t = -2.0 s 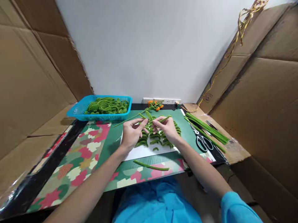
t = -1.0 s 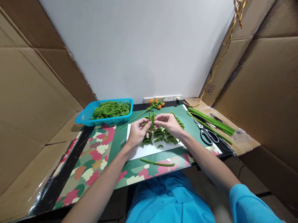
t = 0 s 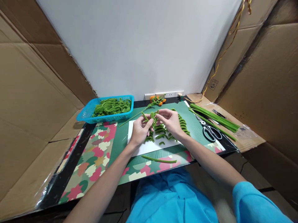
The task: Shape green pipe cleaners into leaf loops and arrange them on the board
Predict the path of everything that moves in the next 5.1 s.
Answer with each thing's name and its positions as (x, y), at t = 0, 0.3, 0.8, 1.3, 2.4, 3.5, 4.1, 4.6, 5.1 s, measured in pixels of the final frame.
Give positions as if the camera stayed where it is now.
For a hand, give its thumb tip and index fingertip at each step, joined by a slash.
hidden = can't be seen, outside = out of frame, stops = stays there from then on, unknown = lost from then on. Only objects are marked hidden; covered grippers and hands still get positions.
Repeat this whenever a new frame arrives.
green pipe cleaner leaf: (153, 118) (151, 120) (149, 121) (151, 121) (151, 122) (151, 121) (151, 122) (151, 124) (151, 121)
left hand: (155, 120)/(153, 117) (156, 119)/(153, 119) (155, 118)/(152, 121) (157, 120)/(153, 125) (159, 121)/(154, 122) (159, 120)/(152, 123) (161, 123)/(156, 128) (162, 127)/(159, 134) (157, 119)/(156, 125)
right hand: (155, 114)/(156, 114) (152, 119)/(153, 122) (152, 121)/(153, 120) (152, 121)/(153, 117) (155, 121)/(155, 122) (153, 120)/(155, 117) (154, 118)/(156, 120) (158, 117)/(150, 115) (156, 119)/(155, 119)

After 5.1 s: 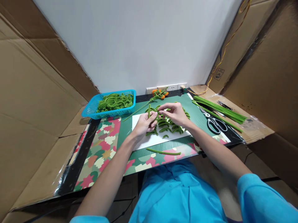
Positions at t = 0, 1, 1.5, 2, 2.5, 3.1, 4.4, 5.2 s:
green pipe cleaner leaf: (153, 115) (152, 121) (152, 121) (153, 118) (152, 116) stops
left hand: (159, 112)/(158, 118) (157, 117)/(156, 123) (158, 116)/(156, 122) (164, 121)/(158, 127) (160, 114)/(157, 120) (159, 113)/(156, 117) (157, 114)/(155, 116) (159, 115)/(158, 117)
right hand: (158, 112)/(157, 112) (158, 116)/(159, 120) (157, 115)/(159, 119) (161, 113)/(152, 112) (159, 113)/(157, 114) (158, 115)/(157, 116) (158, 117)/(152, 114) (156, 113)/(162, 121)

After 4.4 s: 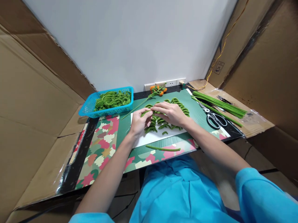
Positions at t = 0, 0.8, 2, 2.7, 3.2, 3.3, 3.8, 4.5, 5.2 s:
green pipe cleaner leaf: (147, 113) (148, 112) (149, 114) (152, 117) (150, 116) (150, 115) (156, 112) stops
left hand: (155, 111)/(153, 113) (157, 112)/(155, 114) (154, 113)/(156, 114) (158, 115)/(154, 119) (158, 114)/(158, 114) (160, 113)/(158, 113) (162, 114)/(160, 117) (161, 115)/(159, 118) (156, 112)/(155, 115)
right hand: (156, 114)/(150, 111) (154, 110)/(160, 117) (154, 108)/(163, 114) (157, 114)/(159, 118) (154, 109)/(161, 117) (154, 109)/(161, 116) (156, 106)/(161, 113) (154, 111)/(155, 111) (159, 113)/(157, 114)

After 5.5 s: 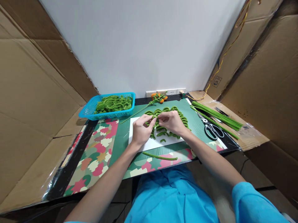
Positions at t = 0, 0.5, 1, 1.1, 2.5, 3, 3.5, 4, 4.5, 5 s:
green pipe cleaner leaf: (154, 119) (154, 117) (153, 118) (154, 118) (159, 101) (165, 113) (168, 124) (168, 129) stops
left hand: (156, 119)/(156, 120) (156, 118)/(155, 120) (157, 119)/(156, 120) (157, 119)/(156, 119) (161, 99)/(160, 103) (166, 115)/(165, 122) (170, 128)/(173, 137) (173, 133)/(173, 142) (171, 132)/(174, 142) (172, 131)/(174, 140)
right hand: (160, 121)/(157, 122) (158, 121)/(155, 120) (158, 122)/(155, 122) (158, 122)/(156, 122) (163, 104)/(160, 100) (167, 112)/(167, 110) (170, 120)/(168, 119) (170, 124)/(170, 125) (171, 126)/(168, 125) (170, 121)/(169, 121)

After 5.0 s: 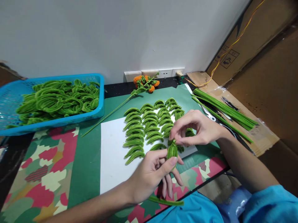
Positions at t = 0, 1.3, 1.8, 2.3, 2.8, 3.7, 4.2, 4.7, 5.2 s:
green pipe cleaner leaf: (172, 152) (178, 182) (186, 178) (187, 183) (195, 189) (195, 186) (193, 183) stops
left hand: (178, 158)/(179, 166) (185, 171)/(185, 174) (191, 179)/(189, 180) (189, 183)/(190, 185) (194, 193)/(196, 195) (201, 201)/(193, 214) (199, 196)/(189, 206) (200, 199)/(189, 219) (193, 196)/(187, 216)
right hand: (176, 144)/(171, 140) (195, 177)/(188, 169) (192, 177)/(190, 175) (192, 181)/(190, 186) (201, 182)/(202, 175) (198, 174)/(196, 166) (194, 176)/(189, 165) (187, 180)/(184, 169) (190, 183)/(190, 173)

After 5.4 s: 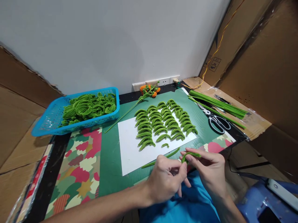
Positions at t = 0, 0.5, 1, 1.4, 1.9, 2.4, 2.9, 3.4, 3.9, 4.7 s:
green pipe cleaner leaf: (189, 155) (189, 155) (189, 157) (190, 147) (177, 146) (164, 141) (166, 143) stops
short green pipe cleaner offcut: (165, 145) (165, 145) (165, 145) (165, 145) hidden hidden hidden (183, 145) (177, 155) hidden
left hand: (188, 164)/(188, 188) (190, 162)/(186, 184) (189, 166)/(190, 184) (187, 160)/(182, 170) (172, 152)/(173, 145) (160, 145)/(160, 142) (161, 150)/(160, 145) (174, 165)/(168, 171) (184, 173)/(172, 177) (163, 146)/(161, 141)
right hand: (185, 157)/(185, 149) (191, 152)/(190, 146) (197, 155)/(198, 151) (206, 154)/(210, 152) (189, 148)/(185, 148) (172, 142)/(168, 144) (175, 144)/(171, 142) (181, 144)/(177, 147) (180, 153)/(176, 155) (175, 146)/(173, 143)

